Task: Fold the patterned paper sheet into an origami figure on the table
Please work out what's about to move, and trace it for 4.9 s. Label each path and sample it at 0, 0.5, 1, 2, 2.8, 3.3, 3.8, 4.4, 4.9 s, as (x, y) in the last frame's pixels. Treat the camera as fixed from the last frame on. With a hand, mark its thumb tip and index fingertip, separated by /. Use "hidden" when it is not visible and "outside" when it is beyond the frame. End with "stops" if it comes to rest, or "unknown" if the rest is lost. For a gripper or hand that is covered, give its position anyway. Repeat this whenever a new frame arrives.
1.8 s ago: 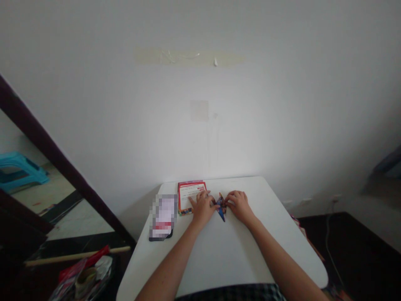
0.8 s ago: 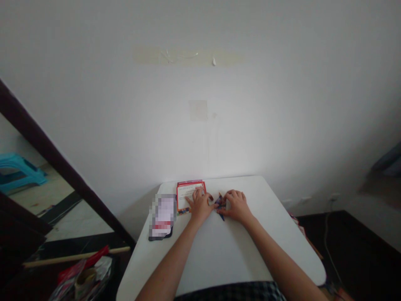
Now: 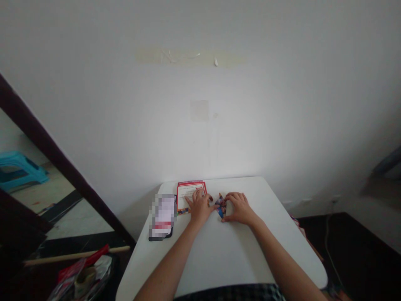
right hand: (224, 221)/(224, 201) (225, 206)/(225, 203) (224, 205)/(225, 202) (219, 197)/(219, 194) (225, 201)/(225, 202) (225, 202)/(224, 202) (225, 203)/(223, 203) (222, 200)/(220, 197) (223, 197)/(222, 196)

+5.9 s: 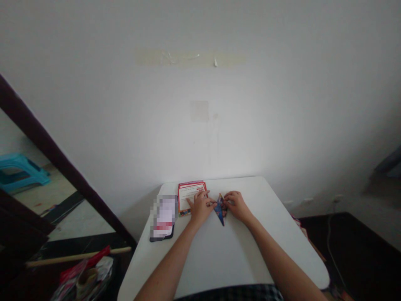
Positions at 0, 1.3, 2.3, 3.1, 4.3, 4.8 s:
folded blue patterned origami paper: (221, 209) (219, 211) (222, 218) (221, 214) (220, 216) (218, 212)

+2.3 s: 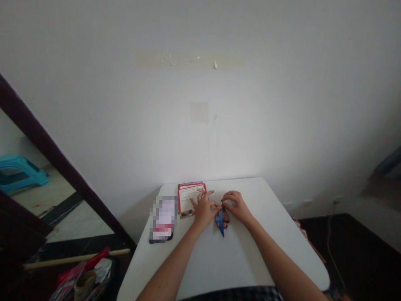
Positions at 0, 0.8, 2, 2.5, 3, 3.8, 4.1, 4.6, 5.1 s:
folded blue patterned origami paper: (222, 219) (221, 216) (220, 218) (218, 213) (221, 209) stops
left hand: (220, 209)/(219, 209) (217, 203)/(218, 204) (216, 202)/(217, 202) (214, 199)/(215, 197) (215, 208)/(215, 205) (217, 209)/(216, 207) (217, 209)/(217, 206) (216, 205)/(218, 203) (218, 204)/(218, 204)
right hand: (224, 204)/(222, 201) (224, 204)/(223, 205) (223, 208)/(222, 209) (222, 210)/(222, 208) (224, 206)/(224, 205) (225, 206)/(226, 208) (224, 207)/(224, 204) stops

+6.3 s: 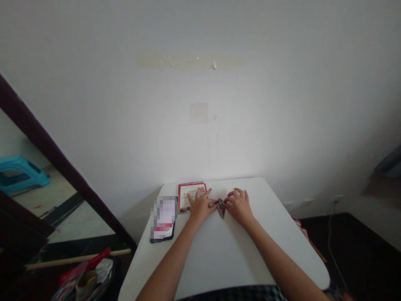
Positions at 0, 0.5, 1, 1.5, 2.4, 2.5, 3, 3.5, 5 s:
left hand: (217, 206)/(218, 202) (216, 204)/(216, 202) (218, 206)/(217, 203) (221, 211)/(216, 202) (218, 208)/(216, 203) (218, 206)/(216, 203) (218, 206)/(217, 203) (223, 215)/(217, 202) (218, 208)/(218, 204)
right hand: (226, 204)/(224, 202) (225, 203)/(223, 200) (225, 206)/(223, 200) (225, 207)/(223, 200) (224, 213)/(223, 201) (224, 214)/(223, 200) (224, 207)/(223, 201) (224, 210)/(224, 201) (225, 206)/(224, 203)

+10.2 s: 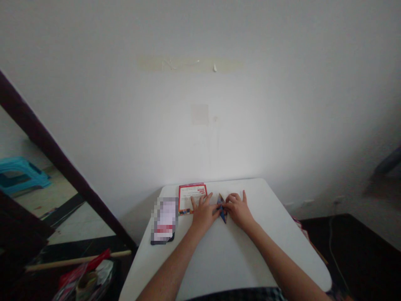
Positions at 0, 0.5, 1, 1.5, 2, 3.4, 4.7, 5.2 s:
left hand: (220, 211)/(221, 206) (220, 212)/(220, 206) (219, 210)/(220, 207) (219, 211)/(219, 208) (218, 211)/(218, 209) (218, 211)/(218, 211) (218, 212)/(217, 211) (214, 206)/(214, 202)

